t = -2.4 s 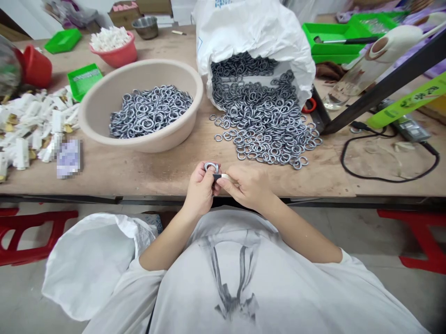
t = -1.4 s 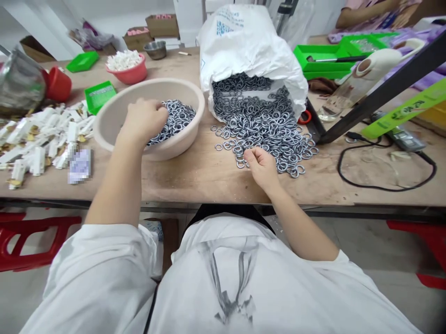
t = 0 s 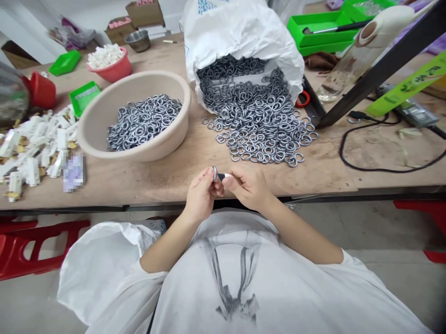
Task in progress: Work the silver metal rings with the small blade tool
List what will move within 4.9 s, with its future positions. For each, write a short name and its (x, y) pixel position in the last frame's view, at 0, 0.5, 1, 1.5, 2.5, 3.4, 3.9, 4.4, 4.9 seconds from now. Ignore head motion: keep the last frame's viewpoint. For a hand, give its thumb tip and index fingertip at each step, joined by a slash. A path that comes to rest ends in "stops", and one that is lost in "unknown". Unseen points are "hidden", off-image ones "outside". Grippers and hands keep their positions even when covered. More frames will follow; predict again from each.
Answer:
small blade tool with pale handle: (224, 175) (218, 172) (216, 136) (222, 164) (217, 178) (219, 142) (220, 170) (214, 178) (213, 131)
bunch of silver metal rings: (215, 173) (212, 174) (205, 177) (210, 162) (211, 174) (197, 179) (205, 179) (207, 183) (197, 184)
silver metal ring: hidden hidden hidden hidden hidden (209, 150) (206, 171) (208, 173) (200, 174)
left hand: (217, 166)/(215, 182) (219, 171)/(215, 186) (208, 172)/(209, 170) (213, 163)/(215, 172) (212, 169)/(211, 182) (201, 166)/(205, 167) (204, 164)/(207, 181) (207, 168)/(207, 183) (201, 168)/(203, 184)
right hand: (223, 176)/(229, 185) (217, 169)/(230, 179) (220, 137)/(220, 135) (211, 166)/(206, 165) (211, 184)/(229, 188) (210, 147)/(212, 153) (208, 175)/(216, 179) (209, 181)/(225, 190) (208, 135)/(214, 131)

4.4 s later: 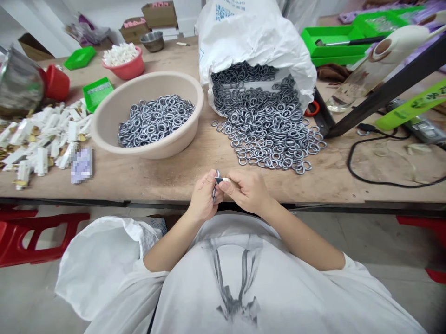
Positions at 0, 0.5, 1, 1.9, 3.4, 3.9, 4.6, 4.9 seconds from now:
small blade tool with pale handle: (223, 180) (222, 133) (223, 147) (236, 177) (231, 168) (226, 183) (232, 148) (235, 155)
bunch of silver metal rings: (216, 185) (206, 184) (199, 183) (220, 187) (219, 186) (215, 189) (211, 189) (212, 185)
left hand: (218, 170)/(215, 184) (211, 169)/(211, 185) (199, 167)/(198, 179) (223, 175)/(224, 184) (218, 167)/(224, 178) (217, 170)/(217, 182) (216, 174)/(214, 181) (216, 167)/(219, 174)
right hand: (219, 182)/(232, 192) (217, 137)/(223, 133) (216, 155)/(222, 145) (222, 181)/(217, 173) (220, 170)/(225, 175) (219, 186)/(232, 194) (232, 152)/(236, 149) (222, 159)/(225, 166)

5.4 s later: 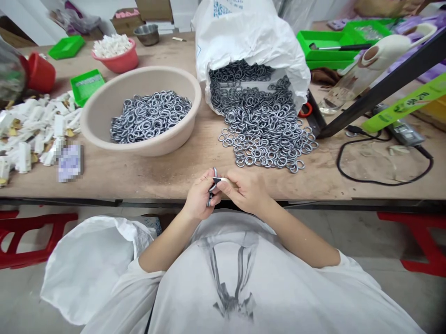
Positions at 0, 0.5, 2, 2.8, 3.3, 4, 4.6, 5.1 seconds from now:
small blade tool with pale handle: (220, 180) (222, 178) (231, 164) (229, 160) (230, 136) (232, 163) (227, 169) (222, 139)
bunch of silver metal rings: (212, 187) (213, 187) (220, 182) (221, 196) (204, 184) (216, 182) (215, 187) (205, 183)
left hand: (217, 169)/(214, 182) (222, 172)/(216, 186) (228, 168)/(227, 175) (227, 182)/(221, 194) (212, 171)/(211, 173) (224, 167)/(219, 175) (228, 175)/(220, 183) (210, 171)/(213, 168)
right hand: (219, 181)/(230, 191) (221, 173)/(232, 183) (220, 163)/(220, 172) (226, 160)/(235, 173) (229, 141)/(229, 142) (225, 169)/(228, 170) (227, 165)/(238, 178) (226, 142)/(226, 140)

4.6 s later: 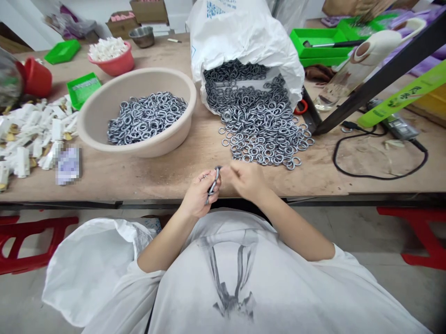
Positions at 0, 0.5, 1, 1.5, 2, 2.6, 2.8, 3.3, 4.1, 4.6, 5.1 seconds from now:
small blade tool with pale handle: (224, 168) (219, 138) (222, 159) (226, 166) (223, 162) (245, 150) (235, 150) (240, 150) (235, 160) (234, 168) (224, 175)
bunch of silver metal rings: (213, 186) (203, 183) (215, 182) (210, 182) (215, 193) hidden hidden hidden hidden hidden hidden
bunch of silver metal rings: hidden hidden hidden hidden hidden hidden hidden (229, 158) (219, 164) (215, 165) (217, 167)
left hand: (225, 173)/(217, 182) (207, 171)/(210, 167) (218, 166)/(219, 177) (218, 167)/(215, 178) (223, 178)/(218, 189) (167, 114)/(157, 117) (156, 115)/(157, 111) (218, 154)/(221, 151) (220, 160)/(221, 165) (217, 155)/(219, 162) (218, 159)/(216, 165)
right hand: (224, 164)/(235, 177) (223, 142)/(223, 139) (214, 163)/(221, 172) (221, 169)/(225, 176) (221, 166)/(235, 178) (236, 154)/(241, 154) (231, 155)/(234, 150) (228, 150)/(228, 155) (223, 163)/(226, 170) (222, 172)/(229, 173) (220, 179)/(235, 186)

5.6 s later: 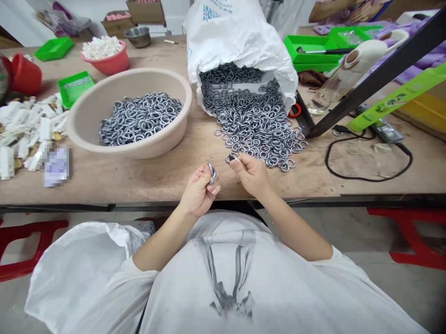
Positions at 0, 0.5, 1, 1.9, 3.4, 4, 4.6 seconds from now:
small blade tool with pale handle: (233, 159) (223, 169) (229, 157) (217, 181) (223, 168) (223, 174) (235, 155)
bunch of silver metal rings: (211, 173) (217, 184) (203, 178) (211, 185) (208, 173) (209, 179) hidden
left hand: (217, 166)/(213, 173) (224, 177)/(217, 182) (199, 168)/(200, 172) (213, 171)/(210, 182) (213, 164)/(212, 179) (218, 177)/(212, 188) (148, 105)/(129, 110)
right hand: (229, 161)/(238, 173) (221, 169)/(234, 178) (231, 160)/(231, 160) (212, 184)/(230, 192) (217, 171)/(218, 173) (220, 175)/(231, 187) (233, 158)/(235, 162)

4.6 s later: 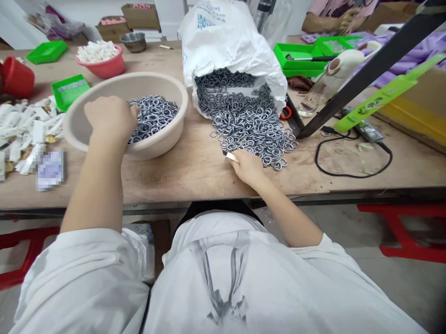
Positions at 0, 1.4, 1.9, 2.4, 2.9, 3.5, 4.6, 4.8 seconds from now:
small blade tool with pale handle: (231, 156) (227, 150) (221, 164) (214, 177) (227, 146) (224, 164) (219, 142) (221, 145)
bunch of silver metal rings: hidden (207, 182) (214, 171) (210, 175) (208, 181) (208, 179) (203, 182) (197, 185)
left hand: (145, 107)/(126, 112) (206, 170)/(211, 179) (211, 163)/(215, 176) (212, 166)/(209, 181) (212, 173)/(212, 187) (204, 160)/(212, 173) (207, 172)/(209, 173) (201, 167)/(205, 175)
right hand: (229, 158)/(230, 162) (225, 154)/(229, 153) (211, 165)/(214, 171) (211, 180)/(226, 188) (222, 152)/(227, 150) (213, 167)/(214, 169) (220, 146)/(222, 144) (214, 151)/(215, 156)

